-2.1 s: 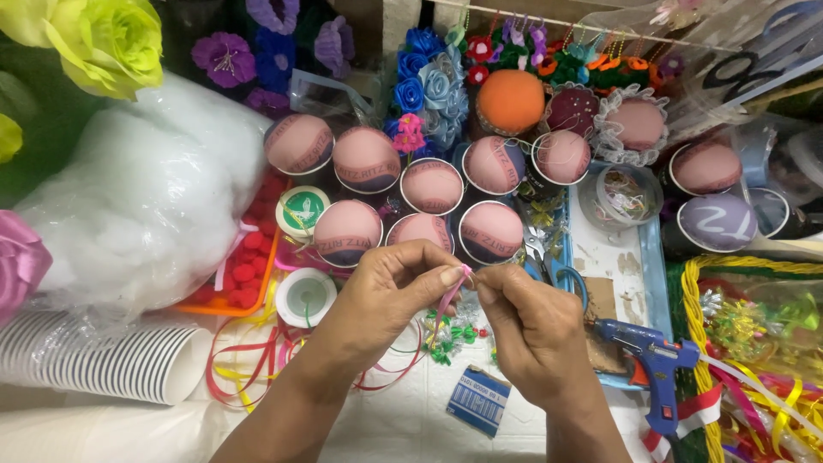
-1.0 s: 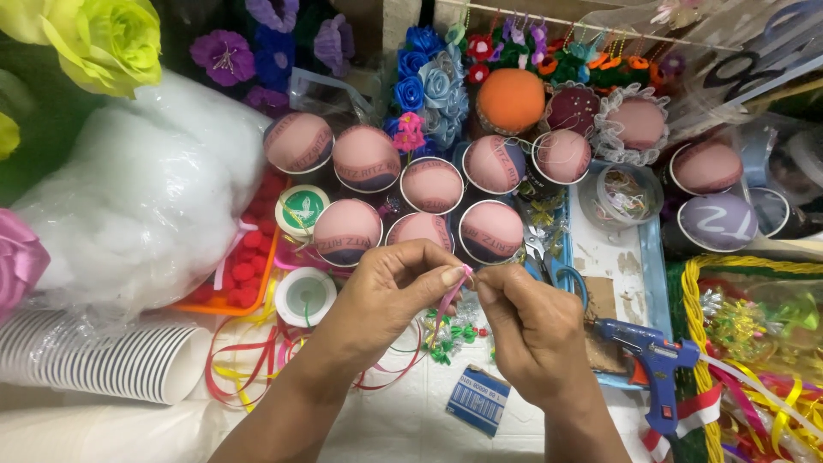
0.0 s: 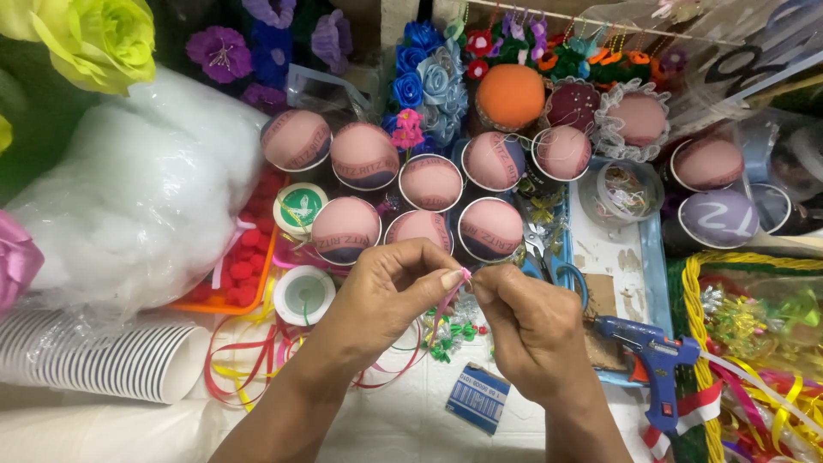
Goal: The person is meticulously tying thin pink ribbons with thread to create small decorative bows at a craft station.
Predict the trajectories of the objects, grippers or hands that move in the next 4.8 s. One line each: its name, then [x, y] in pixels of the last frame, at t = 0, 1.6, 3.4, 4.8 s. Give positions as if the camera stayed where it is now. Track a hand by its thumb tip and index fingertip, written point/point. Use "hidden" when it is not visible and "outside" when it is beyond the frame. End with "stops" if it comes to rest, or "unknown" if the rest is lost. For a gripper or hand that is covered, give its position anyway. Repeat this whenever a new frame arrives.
thin pink ribbon with small bow: [462, 279] [462, 271] [420, 247] [480, 292]
left hand: [462, 275]/[462, 288] [459, 270]/[460, 281] [409, 245]/[418, 253] [470, 302]/[481, 298]
right hand: [485, 288]/[481, 301] [474, 269]/[469, 287] unknown

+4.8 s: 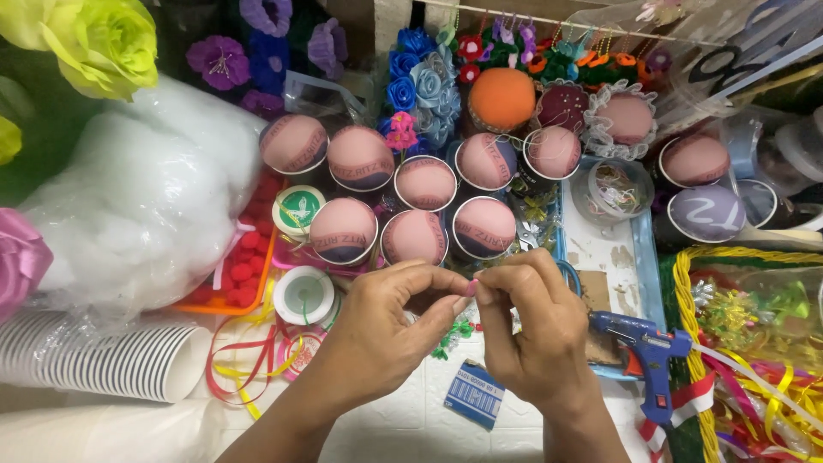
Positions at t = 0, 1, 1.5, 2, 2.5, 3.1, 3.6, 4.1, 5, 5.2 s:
thin pink ribbon with small bow: [472, 287] [452, 273] [454, 268] [466, 279] [473, 280] [459, 270] [464, 271] [472, 280] [464, 281] [463, 281]
left hand: [463, 296]/[474, 293] [452, 272]/[461, 262] [449, 271]/[462, 263] [461, 282]/[465, 284] [468, 291]/[476, 283] [450, 280]/[465, 274] [456, 277]/[464, 269] [463, 283]/[466, 285] [463, 295]/[474, 283] [463, 288]/[472, 285]
right hand: [488, 282]/[481, 285] [477, 275]/[465, 266] [481, 271]/[461, 259] [478, 274]/[472, 274] [489, 268]/[480, 271] [473, 273]/[467, 269] [490, 275]/[477, 256] [483, 278]/[485, 277] [479, 283]/[476, 283] [477, 285]/[473, 279]

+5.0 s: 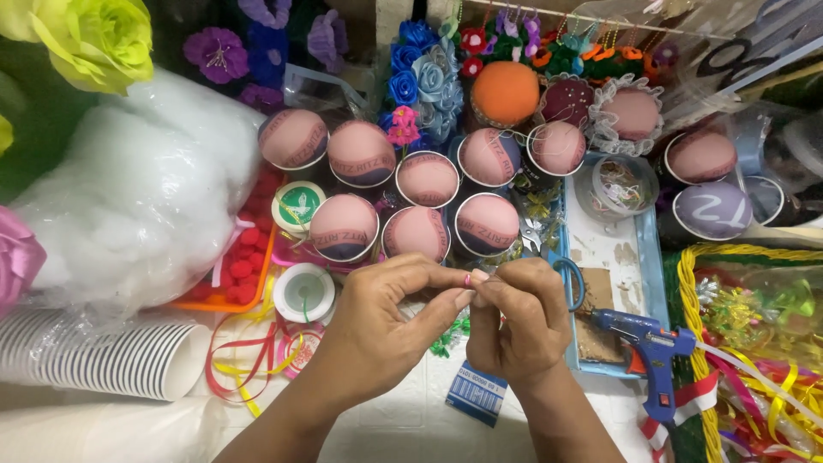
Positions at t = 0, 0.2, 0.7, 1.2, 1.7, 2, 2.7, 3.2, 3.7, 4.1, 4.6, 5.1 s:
thin pink ribbon with small bow: [467, 279] [466, 279] [454, 267] [446, 270] [465, 279] [465, 281] [464, 293] [454, 274] [451, 269] [449, 260] [447, 265] [454, 272]
sewing needle with thread: hidden hidden [484, 260] [487, 260] hidden hidden hidden hidden [470, 267] [468, 270] [467, 274] [472, 264]
left hand: [466, 293]/[477, 281] [466, 286]/[474, 283] [452, 267]/[466, 266] [446, 263]/[460, 268] [464, 281]/[470, 287] [466, 286]/[463, 298] [468, 297]/[471, 305] [453, 265]/[463, 269] [447, 261]/[461, 269] [445, 255]/[453, 261] [447, 257]/[453, 269] [455, 264]/[449, 288]
right hand: [482, 281]/[479, 281] [480, 283]/[475, 277] [510, 274]/[496, 244] [501, 279]/[498, 266] [475, 278]/[474, 278] [475, 288]/[471, 287] [476, 296]/[469, 290] [507, 270]/[502, 205] [493, 280]/[480, 272] [495, 286]/[485, 288] [481, 280]/[473, 289] [487, 270]/[476, 268]

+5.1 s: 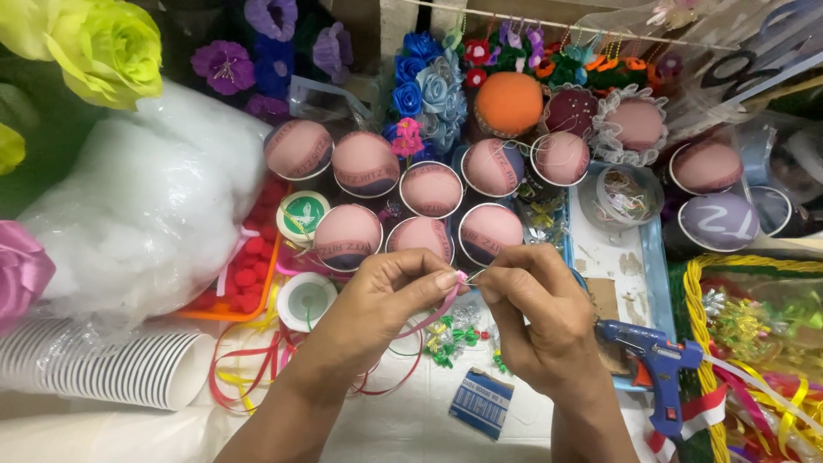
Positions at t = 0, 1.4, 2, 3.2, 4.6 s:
left hand: [459, 276]/[453, 300] [461, 278]/[454, 303] [462, 280]/[455, 304] [461, 281]/[459, 299] [467, 288]/[474, 296]
right hand: [491, 282]/[480, 279] [494, 283]/[488, 287] [491, 284]/[484, 287] [486, 285]/[484, 290] [488, 286]/[479, 301]

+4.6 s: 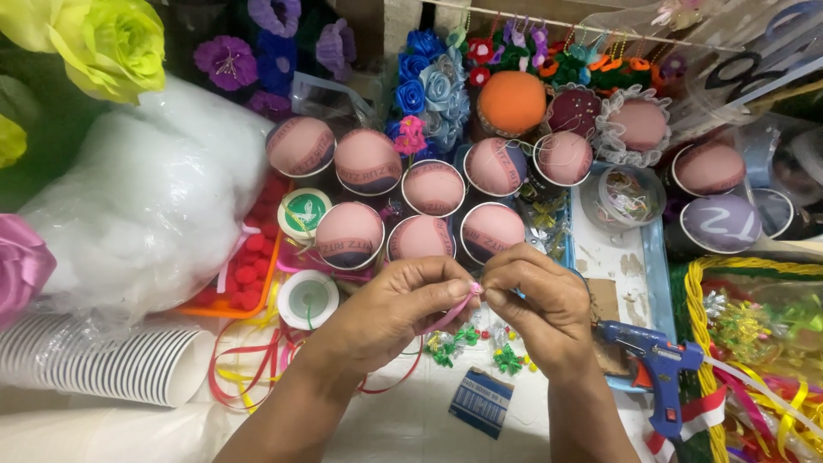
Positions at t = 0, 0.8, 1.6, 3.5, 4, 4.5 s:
thin pink ribbon with small bow: [471, 293] [469, 284] [462, 271] [392, 233] [471, 293] [468, 282]
sewing needle with thread: [484, 288] hidden hidden hidden [500, 296] [494, 284]
left hand: [469, 287]/[477, 295] [465, 277]/[472, 283] [462, 262]/[470, 278] [387, 223]/[400, 230] [467, 290]/[472, 303] [464, 279]/[489, 282]
right hand: [491, 284]/[481, 300] [489, 276]/[479, 283] [476, 280]/[468, 268] outside [523, 297]/[514, 296] [497, 289]/[518, 216]

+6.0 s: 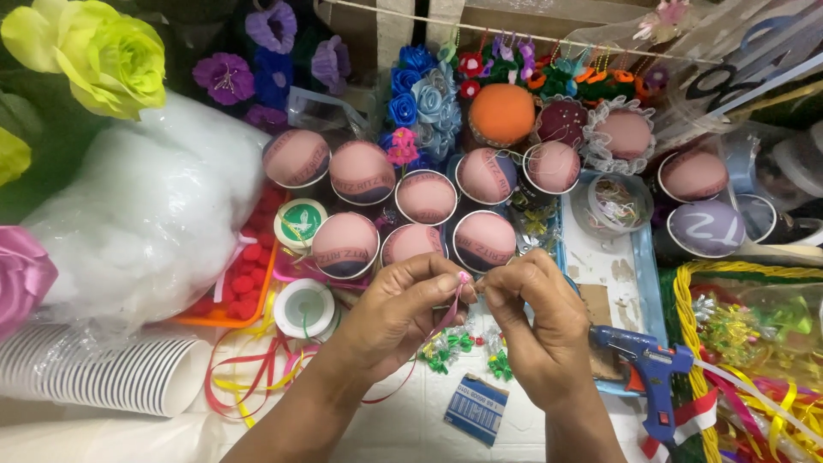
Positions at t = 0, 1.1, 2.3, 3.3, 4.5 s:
thin pink ribbon with small bow: [462, 282] [464, 303] [461, 307] [461, 306] [451, 289]
sewing needle with thread: [478, 284] [478, 299] [471, 299] [471, 300] hidden
left hand: [456, 282]/[466, 286] [464, 299]/[463, 316] [463, 303]/[452, 320] [464, 301]/[454, 319] [453, 288]/[451, 302]
right hand: [488, 287]/[485, 297] [484, 301]/[482, 303] [472, 303]/[482, 322] [474, 300]/[478, 315] [466, 286]/[461, 286]

